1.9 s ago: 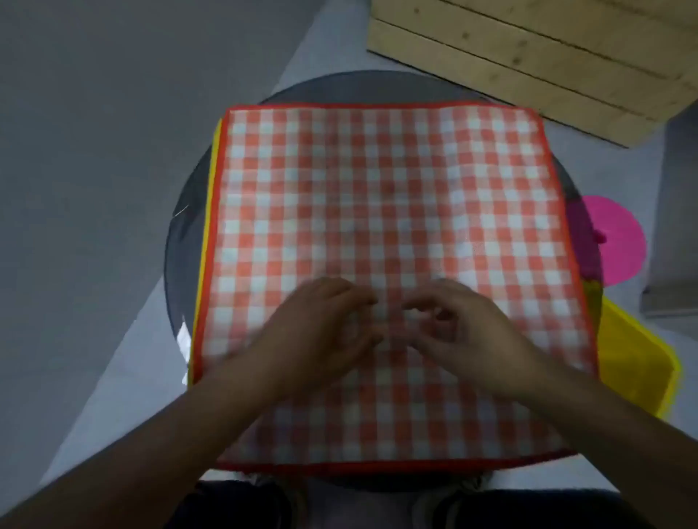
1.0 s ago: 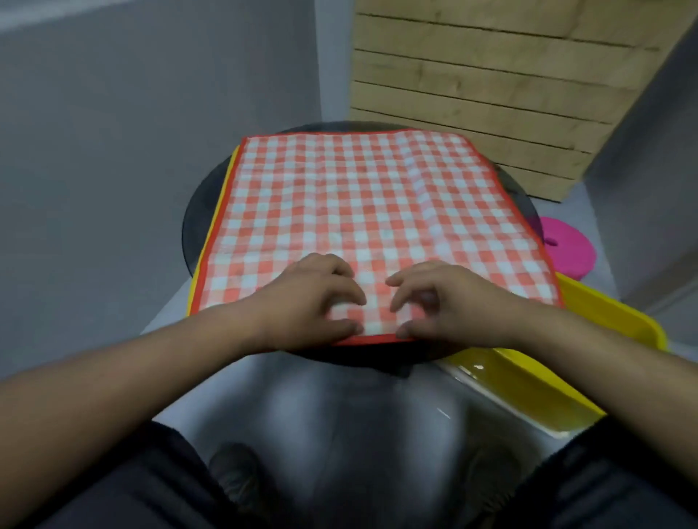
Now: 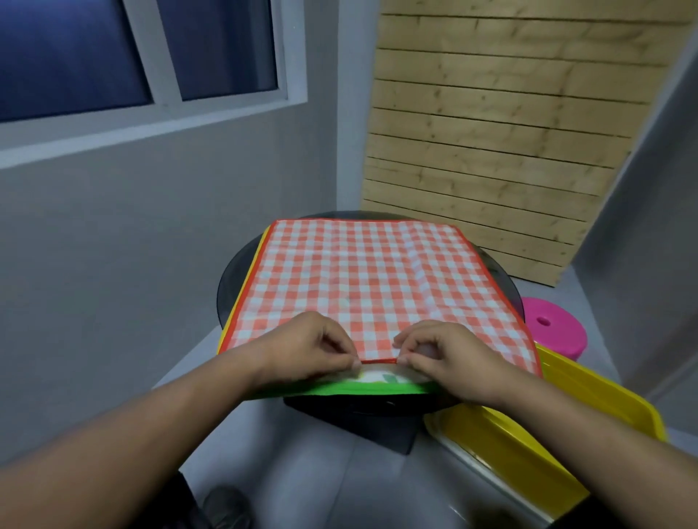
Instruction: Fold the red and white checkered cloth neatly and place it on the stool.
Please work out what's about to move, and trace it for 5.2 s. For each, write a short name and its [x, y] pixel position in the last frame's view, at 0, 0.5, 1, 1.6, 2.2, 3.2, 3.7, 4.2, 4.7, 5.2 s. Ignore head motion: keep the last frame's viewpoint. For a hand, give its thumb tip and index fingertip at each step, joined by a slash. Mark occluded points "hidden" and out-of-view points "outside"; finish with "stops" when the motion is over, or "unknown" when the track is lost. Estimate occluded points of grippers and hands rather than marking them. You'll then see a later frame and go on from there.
red and white checkered cloth: [373, 284] [373, 281] [384, 264] [373, 275] [372, 273] [368, 263] stops
left hand: [360, 362]/[361, 365] [360, 352]/[358, 360] [359, 223]/[353, 230] [349, 250]/[341, 262] [349, 248]/[343, 254] [363, 285]/[359, 267] [353, 278]/[351, 266] [368, 287]/[365, 272] [368, 273]/[360, 270] [368, 273]/[360, 270]
right hand: [399, 359]/[399, 364] [434, 367]/[428, 355] [443, 231]/[441, 239] [413, 252]/[414, 262] [412, 252]/[416, 259] [370, 293]/[372, 273] [370, 296]/[373, 275] [435, 272]/[443, 275] [381, 224]/[387, 223] [379, 219]/[382, 212]

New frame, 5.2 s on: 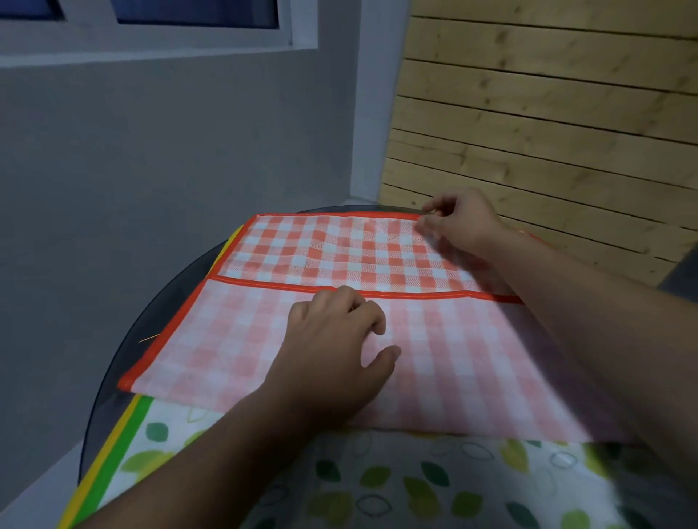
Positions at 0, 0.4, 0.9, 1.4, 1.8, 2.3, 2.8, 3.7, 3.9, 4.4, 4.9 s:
red and white checkered cloth: [393, 311] [406, 302] [421, 336] [425, 363] [416, 363] [410, 364] [408, 366] [390, 370] stops
left hand: [401, 340]/[385, 327] [400, 340]/[386, 332] [451, 441]/[427, 406] [388, 433]/[397, 357] [390, 428]/[396, 366] [395, 447]/[398, 381] [409, 457]/[389, 399] [392, 387]/[384, 324] [392, 387]/[384, 324] [352, 378]/[326, 314] [257, 357]/[215, 314]
right hand: [418, 223]/[423, 213] [443, 194]/[442, 198] [471, 342]/[470, 345] [446, 429]/[450, 429] [455, 438]/[450, 427] [463, 465]/[463, 459] [471, 452]/[466, 459] [528, 330]/[544, 296] [528, 329]/[545, 295] [407, 408]/[410, 339] [404, 408]/[408, 341]

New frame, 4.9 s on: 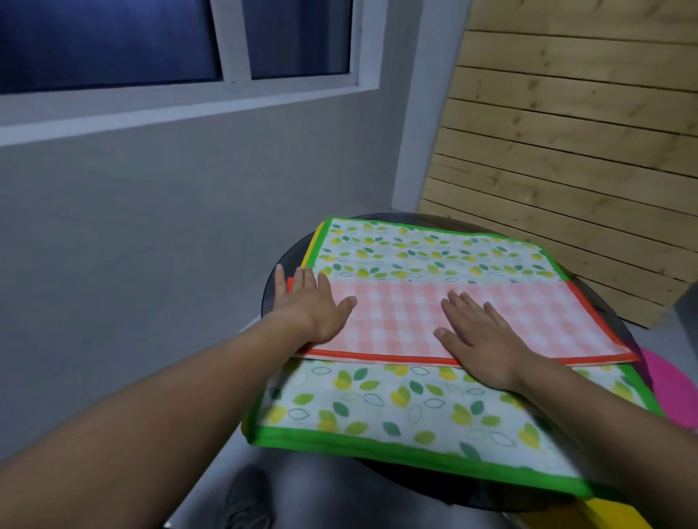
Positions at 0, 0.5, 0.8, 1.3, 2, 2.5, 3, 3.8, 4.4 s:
red and white checkered cloth: [425, 320] [434, 347] [438, 321] [451, 319] [462, 327] [463, 327] [465, 313] [456, 280] [449, 282]
left hand: [351, 293]/[320, 272] [356, 322]/[339, 311] [368, 323]/[348, 325] [423, 380]/[389, 335] [446, 462]/[436, 403] [448, 461]/[438, 402] [447, 427]/[437, 400] [443, 262]/[415, 253] [420, 298]/[406, 278]
right hand: [438, 327]/[442, 296] [460, 319]/[457, 310] [462, 356]/[464, 361] [478, 404]/[477, 377] [479, 480]/[478, 447] [482, 448]/[485, 449] [494, 394]/[496, 401] [491, 306]/[482, 298] [491, 308]/[488, 303]

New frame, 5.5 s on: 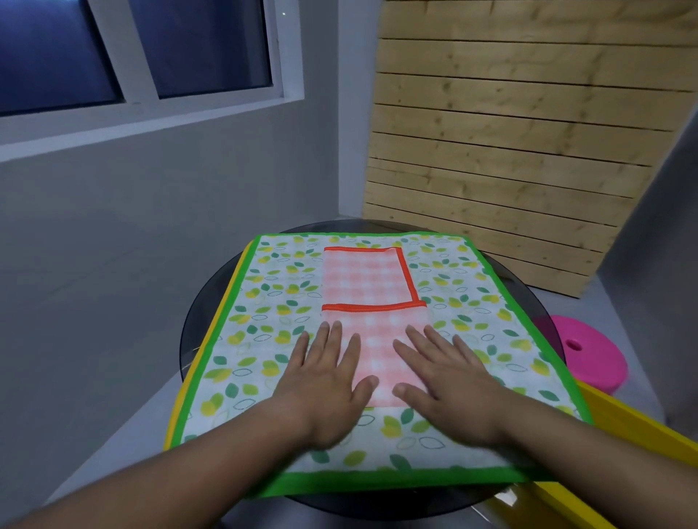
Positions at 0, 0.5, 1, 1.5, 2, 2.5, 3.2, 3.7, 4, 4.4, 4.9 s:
red and white checkered cloth: [373, 319] [373, 319] [374, 318] [374, 296] [376, 290] [371, 306] [372, 303] [372, 303] [375, 307] [375, 304] [408, 286]
left hand: [373, 375]/[356, 329] [372, 407]/[362, 335] [372, 395]/[364, 343] [350, 298]/[354, 309] [347, 290]/[328, 281] [336, 314]/[330, 295] [368, 319]/[371, 293] [349, 323]/[333, 289] [351, 308]/[330, 284] [349, 303]/[324, 291] [370, 289]/[355, 277]
right hand: [397, 382]/[393, 333] [413, 417]/[413, 393] [414, 386]/[417, 389] [416, 300]/[415, 298] [405, 309]/[408, 288] [421, 316]/[418, 317] [381, 323]/[376, 292] [398, 326]/[401, 297] [408, 299]/[417, 271] [407, 303]/[419, 299] [446, 285]/[450, 277]

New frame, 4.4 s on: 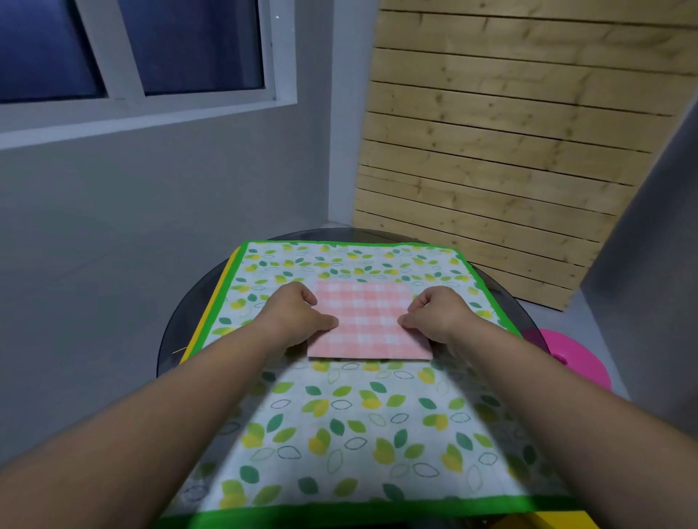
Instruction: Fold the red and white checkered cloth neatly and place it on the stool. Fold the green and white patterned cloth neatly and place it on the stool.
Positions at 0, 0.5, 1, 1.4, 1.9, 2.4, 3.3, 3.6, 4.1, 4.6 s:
red and white checkered cloth: [368, 320] [402, 303] [624, 308] [633, 323] [582, 356] [574, 361] stops
left hand: [340, 318]/[315, 304] [363, 305]/[347, 291] [565, 307]/[543, 278] [605, 318]/[589, 305] [576, 356]/[543, 343] [571, 361]/[535, 344] [512, 320]/[513, 325] [378, 453]/[377, 449] [360, 526]/[364, 480] [362, 524]/[364, 490]
right hand: [400, 319]/[412, 315] [441, 302]/[445, 294] [675, 317]/[682, 304] [669, 332]/[672, 329] [606, 363]/[603, 362] [586, 372]/[599, 369] [555, 377]/[559, 384] [413, 509]/[408, 472] outside/[386, 498] [391, 506]/[391, 514]

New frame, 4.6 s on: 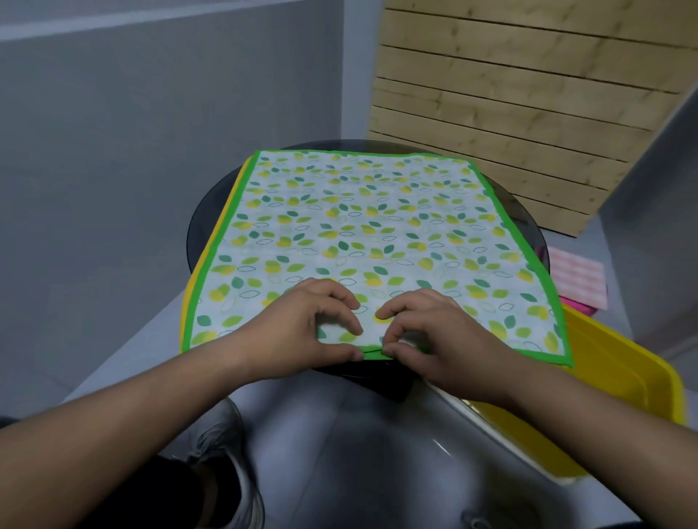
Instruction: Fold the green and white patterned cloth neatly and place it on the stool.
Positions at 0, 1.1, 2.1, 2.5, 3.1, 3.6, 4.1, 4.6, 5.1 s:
green-edged white cloth with lemon and leaf print: [371, 238] [382, 221] [369, 228] [367, 224] [374, 217] [366, 200] stops
left hand: [362, 357]/[364, 335] [374, 166]/[355, 173] [346, 186]/[331, 191] [343, 186]/[331, 191] [370, 201]/[365, 192] [377, 238]/[373, 211] [375, 237]/[370, 209] [375, 236]/[367, 209] [316, 228]/[300, 201]
right hand: [386, 347]/[386, 352] [424, 181]/[437, 182] [409, 192]/[414, 198] [412, 193]/[418, 198] [413, 194]/[415, 198] [390, 189]/[388, 181] [396, 241]/[405, 217] [448, 234]/[460, 212] [397, 243]/[405, 220]

